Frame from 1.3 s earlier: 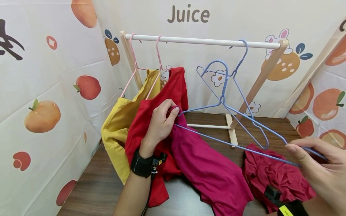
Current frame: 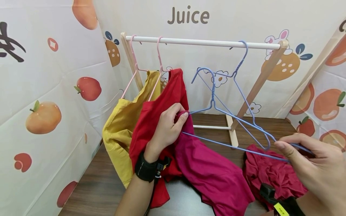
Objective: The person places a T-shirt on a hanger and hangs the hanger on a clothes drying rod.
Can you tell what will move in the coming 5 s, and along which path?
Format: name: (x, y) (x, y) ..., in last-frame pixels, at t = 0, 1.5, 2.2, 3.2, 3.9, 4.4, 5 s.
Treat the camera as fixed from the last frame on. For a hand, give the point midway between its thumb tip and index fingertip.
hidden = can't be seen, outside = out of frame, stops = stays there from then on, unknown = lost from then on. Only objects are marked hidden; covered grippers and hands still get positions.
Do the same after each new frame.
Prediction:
blue wire hanger: (212, 107) (209, 102) (218, 103) (226, 110) (217, 101) (211, 95) (204, 89)
left hand: (187, 115) (186, 113) (193, 117) (197, 120) (191, 116) (187, 113) (183, 110)
right hand: (278, 145) (300, 139) (219, 140) (196, 146) (202, 148) (206, 145) (207, 151)

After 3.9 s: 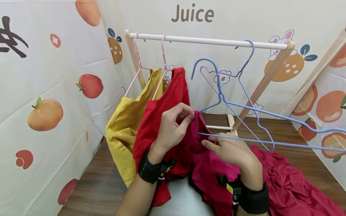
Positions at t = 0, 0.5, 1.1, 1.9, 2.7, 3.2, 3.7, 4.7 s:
magenta T-shirt: (212, 170) (214, 167) (214, 165) (216, 161) (224, 160) (229, 158) (231, 157) (232, 160)
blue wire hanger: (222, 101) (216, 95) (209, 89) (195, 84) (193, 89) (197, 92) (197, 93) (194, 101)
left hand: (195, 116) (191, 113) (187, 109) (179, 104) (179, 103) (182, 105) (182, 105) (186, 107)
right hand: (205, 148) (209, 145) (210, 151) (230, 151) (251, 152) (288, 145) (322, 127) (305, 139)

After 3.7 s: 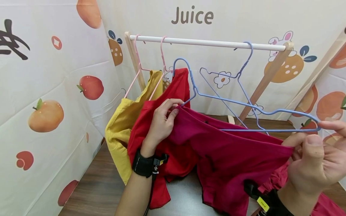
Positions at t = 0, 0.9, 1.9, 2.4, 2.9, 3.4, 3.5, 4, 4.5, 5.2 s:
magenta T-shirt: (230, 158) (231, 161) (233, 161) (235, 161) (236, 162) (236, 163) (236, 163) (232, 162) (229, 160) (226, 160)
blue wire hanger: (196, 94) (193, 102) (192, 103) (196, 106) (199, 111) (209, 115) (210, 116) (214, 117) (216, 117) (214, 115)
left hand: (181, 106) (185, 108) (186, 109) (188, 111) (190, 113) (196, 118) (198, 119) (200, 120) (201, 119) (198, 115)
right hand: (320, 128) (303, 140) (301, 132) unknown

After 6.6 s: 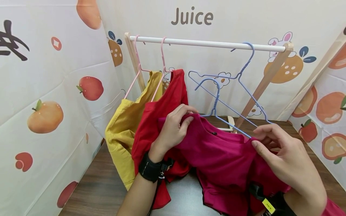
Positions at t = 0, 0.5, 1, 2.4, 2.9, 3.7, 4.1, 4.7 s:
magenta T-shirt: (227, 163) (229, 163) (230, 163) (229, 163) (228, 163) (231, 161) (236, 159) (236, 152)
blue wire hanger: (214, 115) (223, 113) (227, 111) (223, 108) (222, 107) (221, 105) (224, 103) (238, 91)
left hand: (196, 115) (193, 115) (190, 113) (184, 110) unknown
right hand: (255, 140) (265, 142) (271, 144) (268, 142) (268, 150) (274, 149) (280, 147) (288, 144)

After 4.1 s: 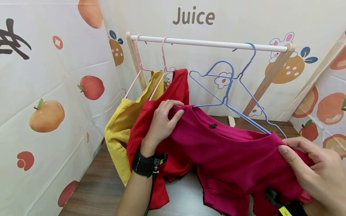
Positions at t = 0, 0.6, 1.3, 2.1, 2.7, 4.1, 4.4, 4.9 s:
magenta T-shirt: (237, 159) (237, 153) (231, 132) (220, 131) (215, 135) (221, 136) stops
blue wire hanger: (225, 103) (240, 91) (254, 66) (227, 72) (216, 78) stops
left hand: (184, 108) (183, 107) (186, 110) (188, 114) (190, 116) (201, 127) stops
right hand: (282, 148) (290, 144) (284, 122) (252, 114) (239, 119) (254, 125) (255, 126) (255, 128)

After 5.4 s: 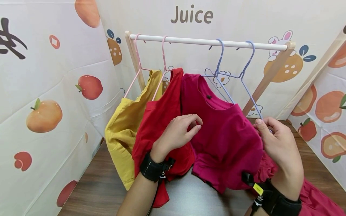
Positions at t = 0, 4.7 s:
dark red T-shirt: (311, 197) (281, 190)
left hand: (202, 127) (228, 121)

